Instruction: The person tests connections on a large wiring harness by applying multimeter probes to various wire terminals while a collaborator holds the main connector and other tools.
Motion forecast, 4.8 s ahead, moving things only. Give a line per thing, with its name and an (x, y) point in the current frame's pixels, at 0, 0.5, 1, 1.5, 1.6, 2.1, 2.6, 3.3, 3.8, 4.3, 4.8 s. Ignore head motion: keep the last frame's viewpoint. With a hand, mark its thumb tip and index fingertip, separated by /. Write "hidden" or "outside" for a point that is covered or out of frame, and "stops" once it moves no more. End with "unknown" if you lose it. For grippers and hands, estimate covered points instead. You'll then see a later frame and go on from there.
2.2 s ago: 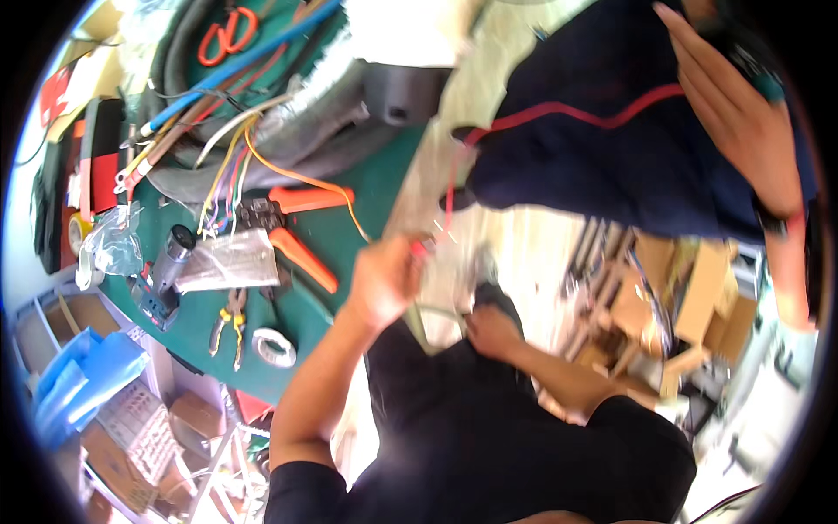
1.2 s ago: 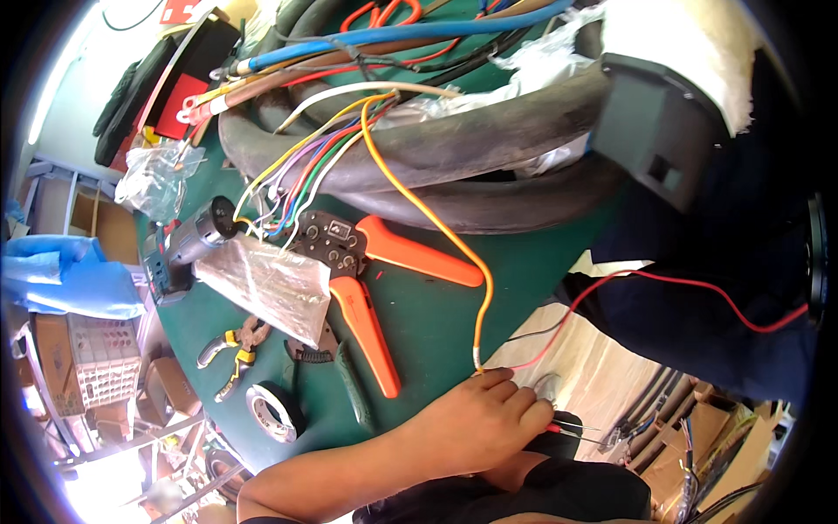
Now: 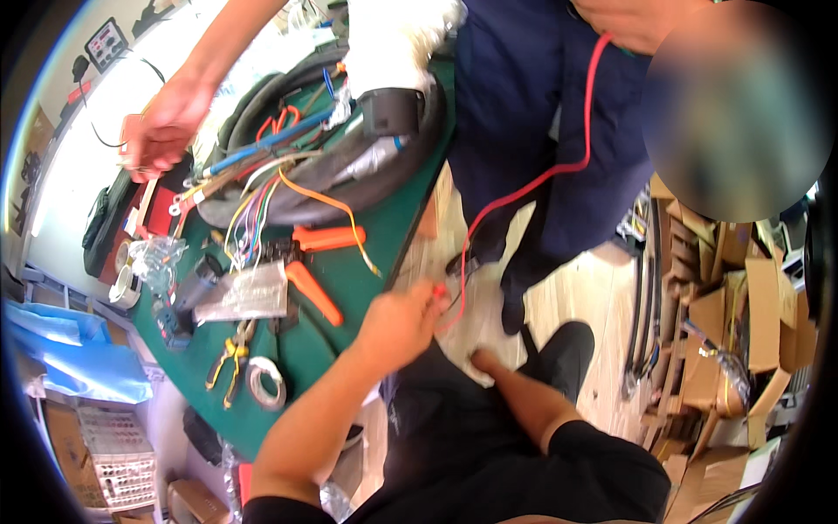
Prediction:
red-tipped multimeter probe: (437, 293) (442, 297) (390, 292) (350, 281) (344, 283) (364, 285) (398, 284) (398, 284) (400, 284) (397, 283) (393, 229)
black-tipped multimeter probe: (460, 309) (451, 292) (400, 279) (364, 268) (358, 268) (378, 269) (414, 273) (417, 273) (420, 274) (419, 270) (413, 229)
metal alligator clip: hidden (328, 194) (328, 194) (363, 187) (378, 186) (412, 198) (417, 173) (412, 177) (416, 172) (415, 175) (410, 155)
left hand: (445, 300)/(435, 295) (463, 300)/(473, 297) (409, 290)/(418, 279) (360, 282)/(368, 282) (354, 283)/(365, 282) (376, 279)/(380, 283) (416, 279)/(409, 292) (419, 279)/(409, 292) (424, 281)/(409, 297) (424, 282)/(411, 296) (410, 232)/(406, 235)
right hand: (465, 355)/(472, 355) (593, 298)/(608, 270) (413, 210)/(393, 166) (367, 195)/(371, 180) (376, 195)/(381, 185) (410, 210)/(393, 197) (422, 175)/(390, 175) (417, 179)/(386, 182) (427, 174)/(390, 182) (422, 178)/(388, 187) (409, 151)/(388, 157)

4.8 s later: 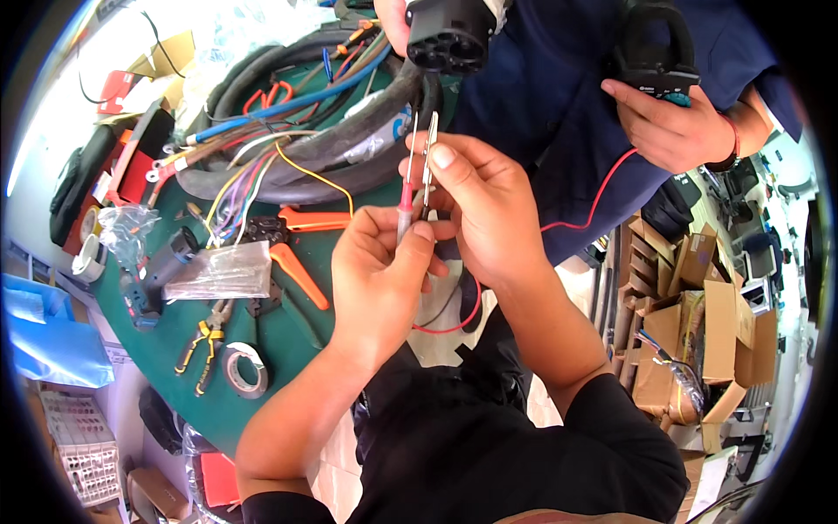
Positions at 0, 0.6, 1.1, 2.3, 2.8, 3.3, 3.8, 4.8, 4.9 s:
red-tipped multimeter probe: (405, 211) (391, 198) (382, 193) (389, 200) (382, 195) (381, 193) (386, 211) (401, 285) (399, 287)
black-tipped multimeter probe: (424, 214) (416, 191) (413, 184) (420, 192) (413, 186) (411, 184) (411, 202) (417, 278) (416, 279)
metal alligator clip: (431, 143) (414, 131) (418, 122) (441, 137) (424, 128) (420, 129) (421, 153) hidden hidden
left hand: (423, 216)/(414, 219) (422, 196)/(407, 206) (416, 185)/(399, 198) (421, 198)/(407, 205) (413, 192)/(400, 200) (411, 192)/(399, 200) (411, 207)/(401, 215) (418, 284)/(416, 280) (416, 287)/(416, 282)
right hand: (442, 139)/(412, 141) (433, 132)/(416, 133) (444, 117)/(407, 128) (450, 131)/(408, 143) (436, 123)/(397, 133) (436, 124)/(398, 132) (425, 151)/(401, 160) (459, 168)/(434, 164) (461, 200)/(439, 195)

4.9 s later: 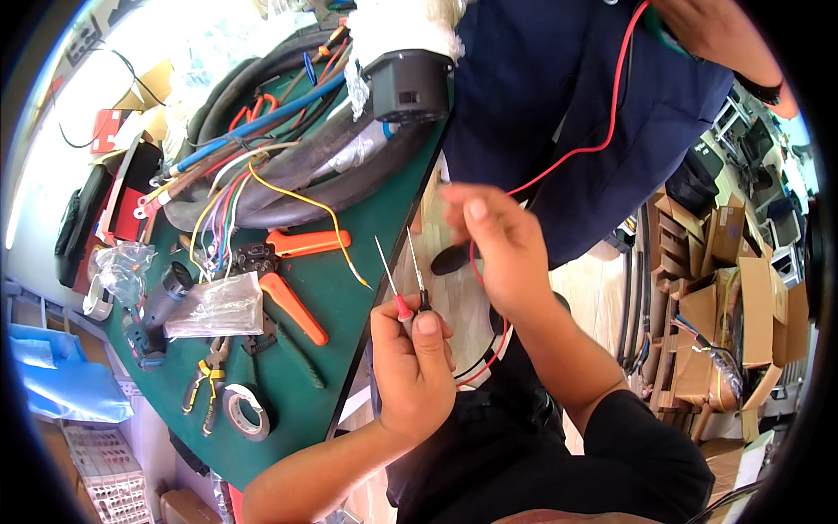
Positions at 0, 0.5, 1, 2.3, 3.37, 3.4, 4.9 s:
red-tipped multimeter probe: (405, 314) (407, 294) (431, 299) (410, 294) stops
black-tipped multimeter probe: (424, 303) (426, 284) (455, 291) (436, 285) stops
left hand: (424, 315)/(426, 306) (428, 295)/(425, 291) (453, 307)/(447, 292) (434, 299)/(433, 291) stops
right hand: (469, 201)/(444, 197) (519, 220)/(485, 225) (497, 302)/(473, 283) (464, 297)/(446, 280) stops

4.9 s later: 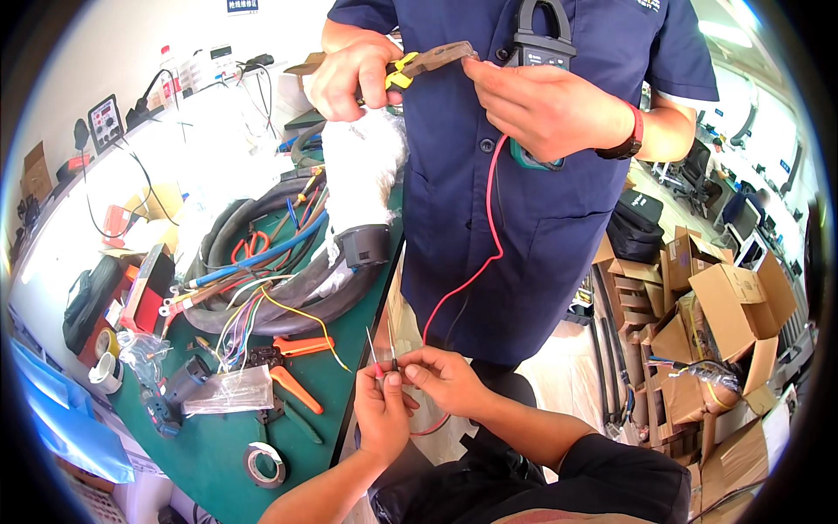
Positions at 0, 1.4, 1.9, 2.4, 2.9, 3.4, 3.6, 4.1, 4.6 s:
red-tipped multimeter probe: (378, 373) (380, 377) (380, 378) (382, 377) (371, 385) (361, 409) (372, 415) (384, 417) (385, 417)
black-tipped multimeter probe: (394, 365) (395, 368) (395, 369) (397, 368) (388, 374) (384, 398) (396, 405) (410, 408) (410, 408)
metal alligator clip: (473, 55) (473, 55) (473, 55) (473, 55) (473, 55) (454, 274) (445, 335) (441, 324) (442, 324)
left hand: (393, 372)/(393, 371) (397, 375)/(392, 374) (396, 375)/(393, 373) (397, 376)/(394, 374) (388, 383)/(383, 380) (383, 406)/(379, 403) (392, 414)/(389, 409) (405, 416)/(403, 411) (404, 414)/(402, 412)
right hand: (409, 370)/(398, 364) (411, 372)/(399, 366) (410, 374)/(399, 366) (412, 373)/(400, 367) (447, 336)/(431, 325) (474, 308)/(453, 316) (450, 330)/(440, 332) (439, 319)/(418, 319) (441, 320)/(418, 320)

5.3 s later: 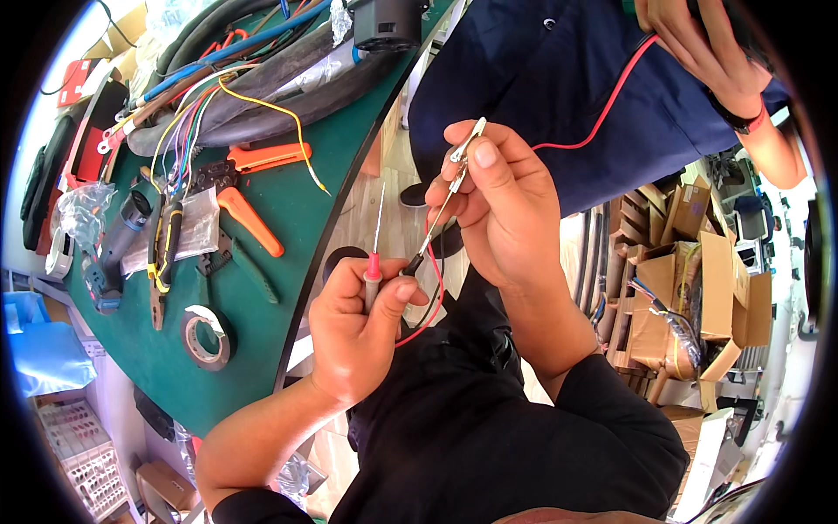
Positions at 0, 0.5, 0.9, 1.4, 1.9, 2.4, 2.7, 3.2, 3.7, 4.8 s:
red-tipped multimeter probe: (372, 278) (376, 274) (369, 265) (329, 240) (320, 232) (316, 230) (316, 231) (315, 234) (313, 236) (326, 217)
black-tipped multimeter probe: (412, 267) (412, 263) (415, 254) (388, 256) (378, 200) (372, 207) (372, 207) (369, 210) (367, 211) (398, 189)
metal alligator clip: (465, 151) (465, 144) (454, 145) (433, 135) (392, 119) (384, 115) (382, 117) (375, 124) (368, 127) (406, 84)
left hand: (402, 277)/(399, 270) (404, 274)/(407, 257) (404, 261)/(410, 260) (340, 226)/(374, 252) (358, 217)/(356, 248) (360, 216)/(351, 248) (358, 217)/(350, 247) (345, 216)/(353, 246) (341, 219)/(353, 248) (380, 220)/(354, 224)
right hand: (485, 138)/(449, 130) (478, 137)/(442, 140) (468, 136)/(433, 148) (443, 131)/(405, 155) (394, 122)/(368, 150) (387, 123)/(363, 154) (387, 130)/(362, 153) (380, 137)/(359, 161) (376, 148)/(355, 173) (405, 95)/(376, 112)

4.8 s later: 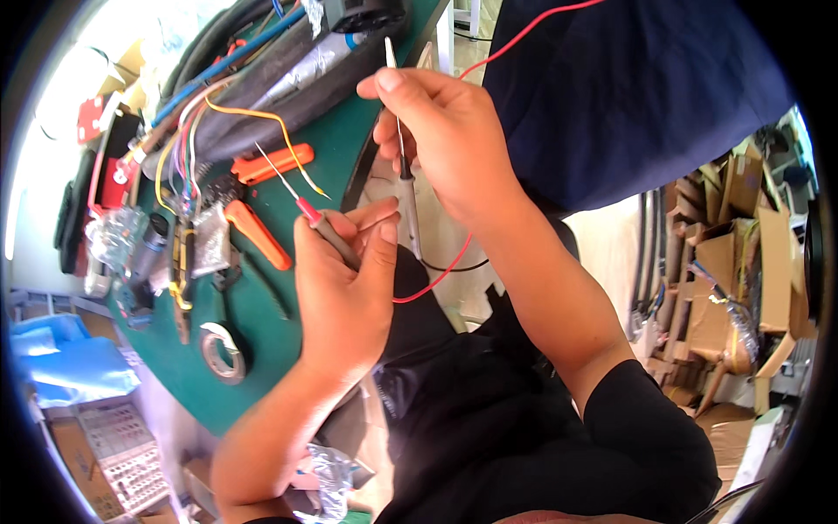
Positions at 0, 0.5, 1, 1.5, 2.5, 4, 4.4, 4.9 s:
red-tipped multimeter probe: (322, 225) (339, 190) (332, 178) (329, 168) (343, 160) (410, 75) (407, 20) outside
black-tipped multimeter probe: (407, 183) (377, 157) (369, 146) (365, 132) (371, 122) stops
metal alligator clip: (390, 60) (360, 46) (360, 39) (354, 28) (361, 39) stops
large black charging connector: (365, 14) (365, 14) (365, 14) (365, 14) (365, 14) outside outside outside
left hand: (385, 222)/(355, 229) (385, 199)/(366, 208) (380, 170)/(361, 183) (373, 168)/(357, 173) (383, 166)/(365, 166) (334, 2)/(368, 14) outside outside
right hand: (386, 72)/(363, 99) (361, 57)/(338, 85) (364, 51)/(334, 69) (356, 37)/(329, 61) (373, 116)/(377, 99) (410, 87)/(403, 85) (418, 35)/(412, 53) outside/(404, 3)

